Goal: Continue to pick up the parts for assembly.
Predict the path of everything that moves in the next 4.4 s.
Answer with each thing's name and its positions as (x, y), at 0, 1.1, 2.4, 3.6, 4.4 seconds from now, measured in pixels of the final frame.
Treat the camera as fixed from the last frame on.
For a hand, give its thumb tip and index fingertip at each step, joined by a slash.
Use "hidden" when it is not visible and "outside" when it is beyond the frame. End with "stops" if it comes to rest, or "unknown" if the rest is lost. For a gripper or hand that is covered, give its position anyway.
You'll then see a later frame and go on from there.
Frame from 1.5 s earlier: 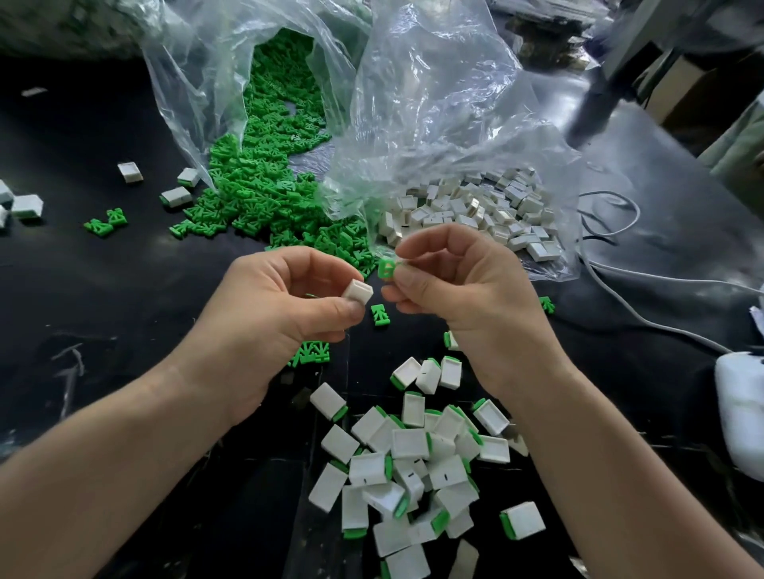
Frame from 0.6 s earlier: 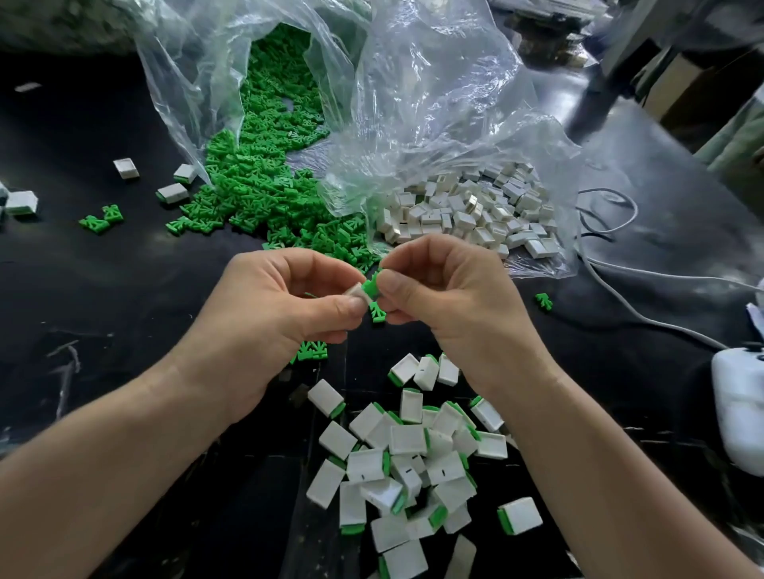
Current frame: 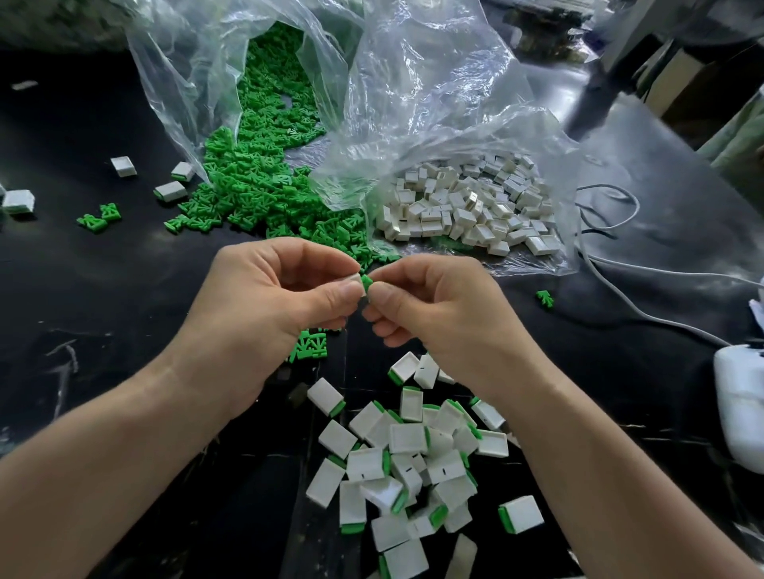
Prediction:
green plastic clip: (366, 282) (371, 293) (386, 272) (376, 286) hidden
left hand: (368, 295)/(368, 281) (374, 309)/(369, 266) (379, 299)/(399, 242) (381, 306)/(394, 241) (359, 307)/(384, 243)
right hand: (357, 289)/(353, 296) (371, 287)/(383, 319) (391, 223)/(334, 305) (369, 248)/(308, 327) (357, 269)/(346, 315)

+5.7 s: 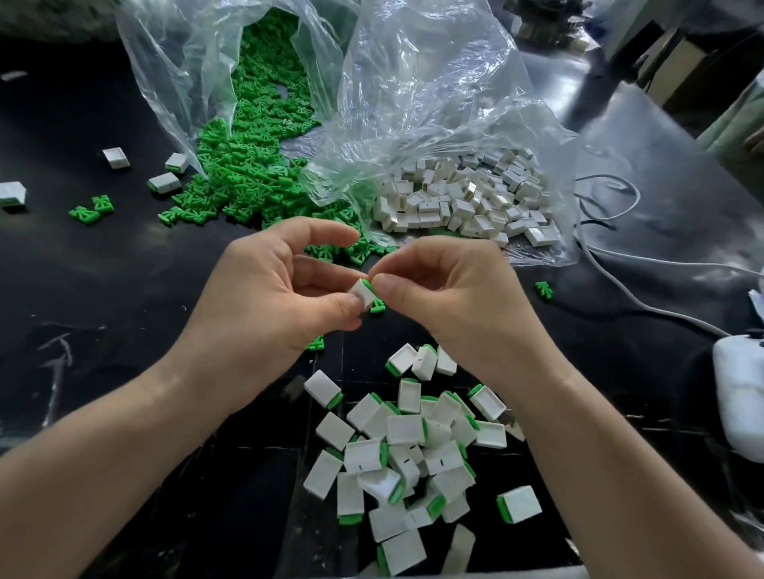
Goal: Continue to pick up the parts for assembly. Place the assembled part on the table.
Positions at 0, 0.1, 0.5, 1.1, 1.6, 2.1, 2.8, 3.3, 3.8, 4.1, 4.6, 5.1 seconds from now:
white plastic housing: (362, 295) (361, 299) (363, 299) (333, 523) stops
green plastic clip: (369, 286) (368, 292) (371, 296) (363, 407) (353, 532) stops
white plastic housing: (542, 235) (542, 235) (542, 235) (542, 235) hidden hidden (336, 273) (341, 277) (346, 273) (343, 270) (346, 294) (348, 307)
green plastic clip: (377, 307) (377, 307) (377, 307) (377, 307) (377, 307) (377, 307) (374, 302) (371, 258) (362, 269) (361, 268) (363, 295) hidden
left hand: (381, 307)/(372, 237) (375, 310)/(375, 244) (384, 310)/(373, 240) (373, 299)/(380, 286) (353, 278)/(363, 272) (355, 281)/(364, 270) (340, 287)/(353, 265) (354, 290)/(352, 269) (356, 292)/(360, 264) (362, 286)/(366, 269) (367, 312)/(374, 258) (386, 325)/(392, 257)
right hand: (361, 279)/(360, 283) (360, 284)/(361, 293) (364, 284)/(373, 298) (415, 233)/(419, 263) (513, 251)/(517, 233) (482, 240)/(479, 228) (358, 308)/(354, 274) (372, 257)/(369, 255) (359, 265)/(354, 281) (358, 267)/(362, 292) (360, 290)/(372, 311) (353, 303)/(372, 318)

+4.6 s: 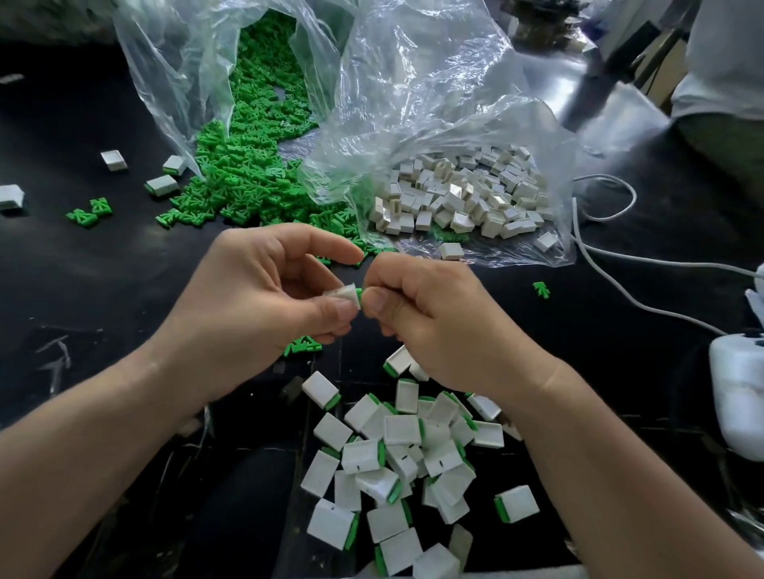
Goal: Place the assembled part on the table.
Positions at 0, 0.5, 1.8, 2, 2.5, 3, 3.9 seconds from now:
white plastic housing: (343, 295) (346, 309) hidden hidden (353, 301) (393, 363) (482, 498)
green plastic clip: (359, 296) hidden (352, 280) (353, 280) hidden hidden hidden
left hand: (364, 313)/(371, 260) (382, 325)/(388, 258) (366, 298)/(377, 209) (373, 299)/(376, 192) (351, 295)/(371, 221) (350, 305)/(373, 227) (418, 342)/(422, 308)
right hand: (357, 291)/(369, 312) (350, 304)/(369, 319) (347, 250)/(272, 275) (348, 246)/(274, 276) (345, 252)/(321, 320) (338, 258)/(334, 297) (452, 256)/(445, 223)

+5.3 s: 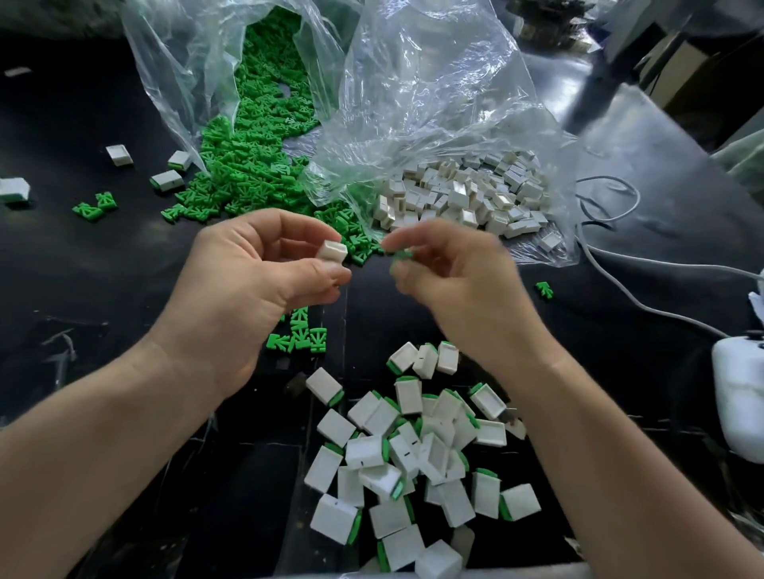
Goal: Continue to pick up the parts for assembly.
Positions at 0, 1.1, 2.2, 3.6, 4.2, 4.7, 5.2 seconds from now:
white plastic housing: (332, 252) (353, 291) (365, 271) (357, 295) hidden hidden hidden
green plastic clip: (403, 254) (363, 290) (378, 267) (356, 278) hidden hidden hidden
left hand: (349, 276)/(345, 242) (374, 306)/(379, 240) (380, 290)/(388, 219) (361, 305)/(386, 232) (350, 301)/(390, 242) (347, 305)/(389, 244) (344, 291)/(384, 240)
right hand: (385, 259)/(370, 245) (363, 286)/(374, 311) (389, 229)/(335, 321) (352, 246)/(328, 322) (344, 249)/(328, 310) (337, 255)/(330, 313) (333, 255)/(324, 313)

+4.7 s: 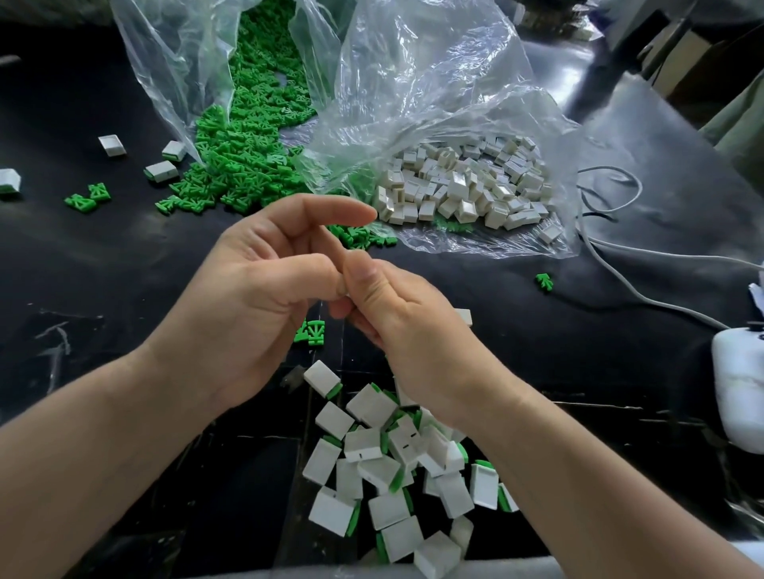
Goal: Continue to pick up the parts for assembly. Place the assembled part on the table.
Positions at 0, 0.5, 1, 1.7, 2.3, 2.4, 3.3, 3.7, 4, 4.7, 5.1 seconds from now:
white plastic housing: hidden hidden (351, 296) (347, 298) (353, 292) (348, 286) (354, 287) (357, 287) (444, 401) (405, 548) (405, 548)
green plastic clip: hidden hidden hidden hidden (359, 281) (358, 275) (367, 273) (371, 272) (386, 346) (428, 558) (428, 558)
left hand: (346, 296)/(388, 235) (343, 283)/(383, 231) (347, 292)/(385, 227) (343, 293)/(375, 229) (349, 287)/(376, 216) (344, 283)/(366, 214) (347, 297)/(372, 230) (356, 275)/(370, 216) (447, 404)/(451, 369) (363, 272)/(359, 249) (332, 248)/(316, 217)
right hand: (335, 246)/(328, 305) (331, 246)/(323, 305) (340, 244)/(324, 313) (337, 240)/(324, 311) (340, 232)/(323, 313) (343, 236)/(313, 310) (337, 249)/(330, 295) (410, 197)/(382, 279) (450, 227)/(465, 188) (338, 272)/(338, 245) (334, 296)/(324, 273)

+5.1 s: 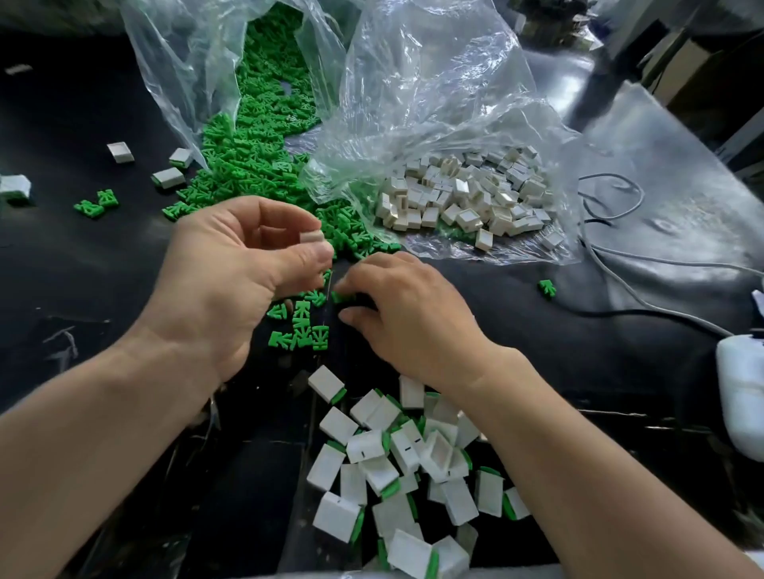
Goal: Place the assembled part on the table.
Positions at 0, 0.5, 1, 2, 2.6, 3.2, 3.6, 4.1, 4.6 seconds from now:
white plastic housing: (313, 238) (322, 251) (350, 255) (356, 276) (370, 257) (358, 274) (351, 285) (360, 283) hidden
green plastic clip: (337, 295) (396, 242) (373, 250) (365, 276) (381, 251) (376, 257) (358, 273) (358, 268) hidden
left hand: (337, 254)/(321, 223) (338, 261)/(348, 240) (346, 269)/(354, 244) (365, 284)/(362, 238) (375, 271)/(371, 221) (399, 300)/(390, 224) (352, 278)/(378, 231) (360, 277)/(370, 227) (355, 297)/(367, 237)
right hand: (337, 301)/(328, 278) (394, 240)/(384, 241) (372, 250)/(373, 243) (363, 264)/(373, 295) (399, 218)/(331, 302) (378, 236)/(348, 297) (358, 257)/(333, 293) (359, 244)/(332, 293) (345, 256)/(343, 306)

